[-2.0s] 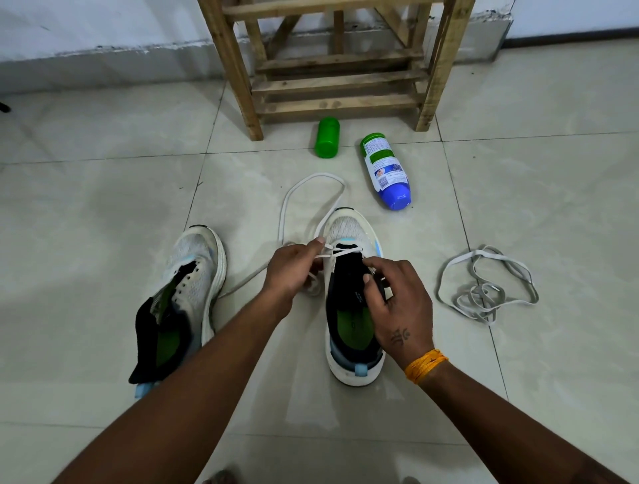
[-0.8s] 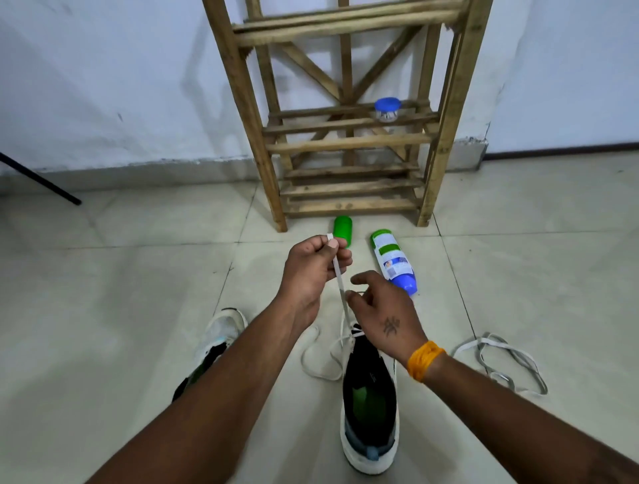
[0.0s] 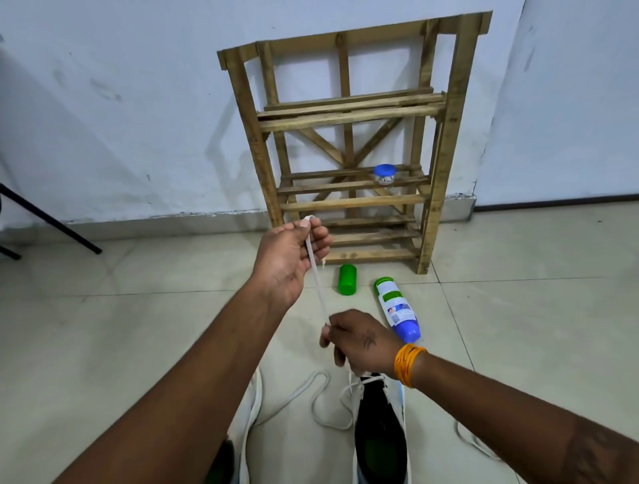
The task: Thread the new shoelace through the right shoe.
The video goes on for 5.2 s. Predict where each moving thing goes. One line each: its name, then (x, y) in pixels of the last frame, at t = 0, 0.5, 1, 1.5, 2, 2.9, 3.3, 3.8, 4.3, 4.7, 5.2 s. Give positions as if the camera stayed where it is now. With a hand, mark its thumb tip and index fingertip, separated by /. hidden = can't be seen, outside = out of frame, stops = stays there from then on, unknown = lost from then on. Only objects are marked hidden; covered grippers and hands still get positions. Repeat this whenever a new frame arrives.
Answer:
white flat shoelace: (323, 307) (315, 299) (307, 306) (350, 370) (334, 370) (330, 373) (329, 372) (331, 371) (335, 373) (378, 381) (386, 371)
left hand: (305, 225)/(320, 226) (306, 233)/(318, 232) (310, 251)/(323, 253) (349, 330)/(356, 335) (379, 381)/(382, 384) (377, 385)/(382, 388) (373, 388)/(378, 391) (377, 392)/(381, 391) (381, 386)/(386, 385) (387, 403)/(373, 392) (353, 405)/(346, 413)
right hand: (326, 327)/(327, 346) (319, 312)/(319, 330) (307, 325)/(304, 341) (397, 361)/(395, 366) (395, 396)/(397, 391) (401, 399)/(387, 385) (385, 383)/(382, 391) (388, 409)/(381, 396) (392, 385)/(387, 383) (416, 375)/(413, 379) (463, 375)/(472, 372)

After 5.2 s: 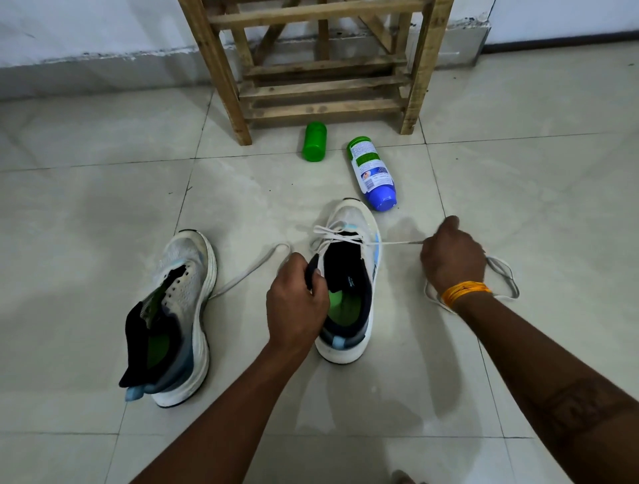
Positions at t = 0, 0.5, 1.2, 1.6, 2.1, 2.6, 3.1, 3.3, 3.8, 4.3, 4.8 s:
white flat shoelace: (354, 240) (335, 236) (341, 237) (343, 237) (343, 237) (342, 238) (383, 226) (375, 211) (340, 199) (341, 199) (351, 210)
left hand: (312, 274)/(304, 282) (312, 264)/(307, 271) (312, 264)/(306, 273) (309, 264)/(305, 273) (312, 264)/(307, 273) (327, 260)/(312, 271) (373, 231)/(362, 233) (365, 211)/(348, 221) (334, 177)/(330, 180) (330, 186)/(332, 190) (332, 196)/(332, 202)
right hand: (439, 241)/(449, 237) (375, 247)/(380, 243) (411, 250)/(409, 241) (411, 254)/(410, 251) (377, 248)/(380, 242) (372, 243)/(375, 246) (385, 229)/(378, 221) (398, 205)/(393, 211) (353, 218)/(352, 233) (358, 212)/(355, 224) (372, 219)/(365, 230)

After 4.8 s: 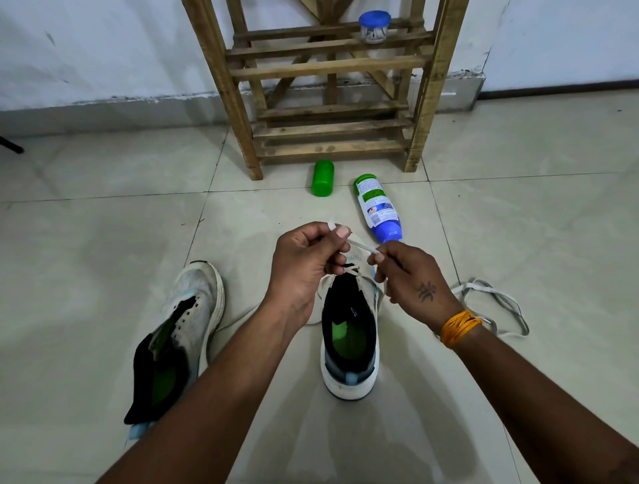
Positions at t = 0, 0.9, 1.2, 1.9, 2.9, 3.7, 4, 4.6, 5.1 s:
white flat shoelace: (359, 247) (361, 258) (347, 261) (333, 272) (337, 278) (317, 288) (324, 284) (328, 287) (307, 290)
left hand: (342, 233)/(342, 238) (333, 257)/(336, 263) (342, 256)/(341, 258) (319, 284)/(322, 279) (324, 285)/(338, 283) (287, 291)/(284, 291) (309, 291)/(303, 292) (315, 290)/(316, 286) (277, 299)/(273, 294)
right hand: (379, 255)/(373, 266) (382, 261)/(378, 248) (349, 258)/(344, 252) (344, 277)/(341, 279) (345, 276)/(345, 283) (370, 293)/(373, 294) stops

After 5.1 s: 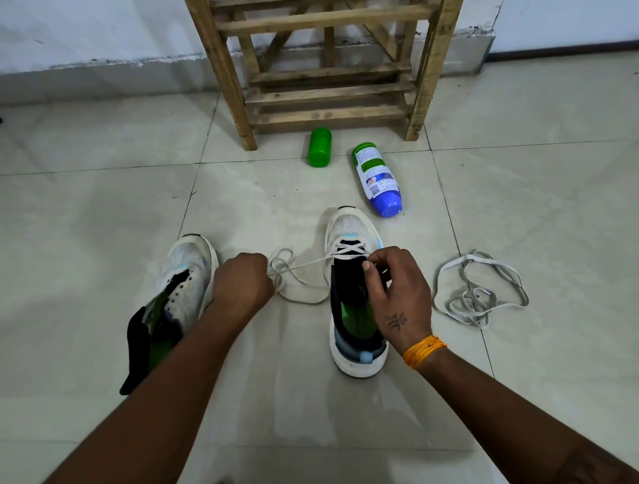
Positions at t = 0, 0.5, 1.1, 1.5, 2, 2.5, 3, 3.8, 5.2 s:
white flat shoelace: (305, 263) (308, 266) (331, 256) (323, 260) (293, 235) (306, 230) (313, 234) (322, 237) (353, 243)
left hand: (273, 272)/(269, 267) (276, 276)/(273, 276) (331, 245)/(316, 268) (329, 241)/(324, 258) (320, 169)/(317, 198) (310, 159)/(308, 193) (311, 161)/(318, 194) (306, 178)/(318, 184) (354, 260)/(357, 266)
right hand: (370, 263)/(372, 266) (369, 264)/(372, 267) (369, 265)/(372, 266) (373, 265)/(374, 266) (325, 208)/(327, 199) (311, 194)/(318, 190) (320, 197)/(320, 195) (336, 218)/(341, 229) (375, 261)/(368, 262)

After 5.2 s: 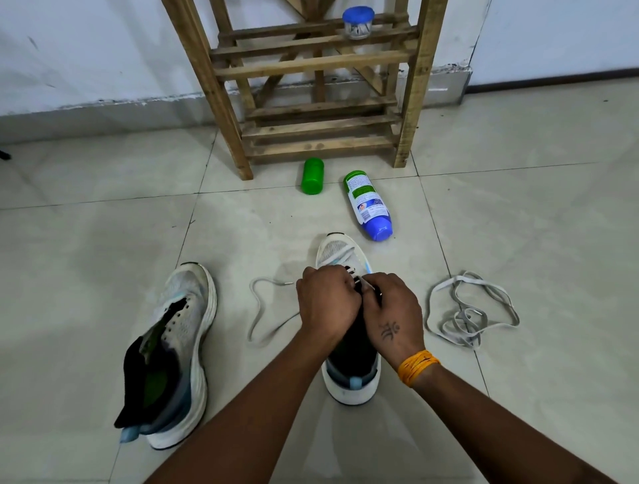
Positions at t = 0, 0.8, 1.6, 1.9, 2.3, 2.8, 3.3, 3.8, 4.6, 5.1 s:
white flat shoelace: (344, 267) (343, 268) (330, 260) (334, 263) (336, 277) (331, 276) (339, 278) stops
left hand: (346, 284)/(350, 290) (341, 288)/(350, 292) (337, 281)/(347, 284) (341, 281)/(346, 275) (318, 306)/(315, 296) (321, 302)/(315, 301) (318, 302)/(313, 301) (316, 302)/(312, 301) (313, 300)/(310, 299) (314, 299)/(310, 296)
right hand: (367, 285)/(360, 286) (362, 302)/(353, 285) (361, 292)/(353, 279) (358, 275)/(356, 280) (411, 275)/(414, 279) (362, 288)/(359, 284) (371, 285)/(367, 273) (362, 289)/(366, 281) (363, 287)/(363, 287) (373, 287)/(370, 285)

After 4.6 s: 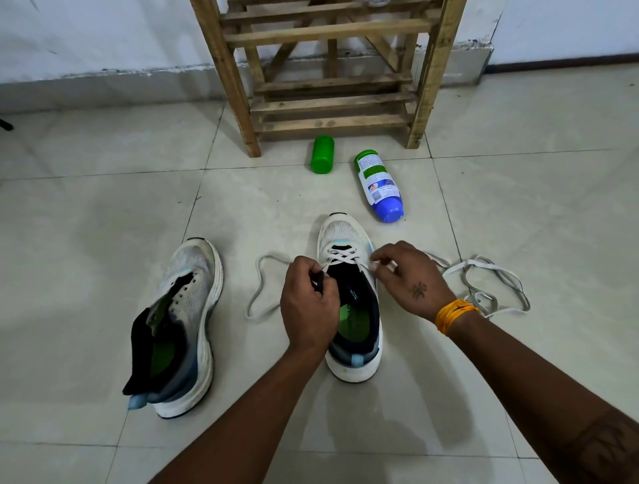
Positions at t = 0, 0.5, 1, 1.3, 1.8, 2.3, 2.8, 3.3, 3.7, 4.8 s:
white flat shoelace: (347, 257) (349, 259) (376, 253) (380, 245) (354, 225) (352, 230) (351, 233) (355, 244) (352, 253) (338, 263)
left hand: (323, 278)/(319, 277) (324, 277)/(319, 274) (380, 254)/(368, 247) (362, 234)/(364, 242) (332, 212)/(339, 210) (329, 208)/(331, 212) (341, 220)/(342, 223) (333, 243)/(336, 245) (345, 250)/(349, 248) (327, 276)/(331, 275)
right hand: (373, 267)/(373, 267) (383, 268)/(380, 265) (399, 236)/(383, 238) (397, 224)/(377, 221) (380, 242)/(380, 245) (381, 239)/(382, 245) (359, 233)/(358, 238) (375, 238)/(376, 245) (354, 251)/(352, 250) (349, 267)/(348, 275)

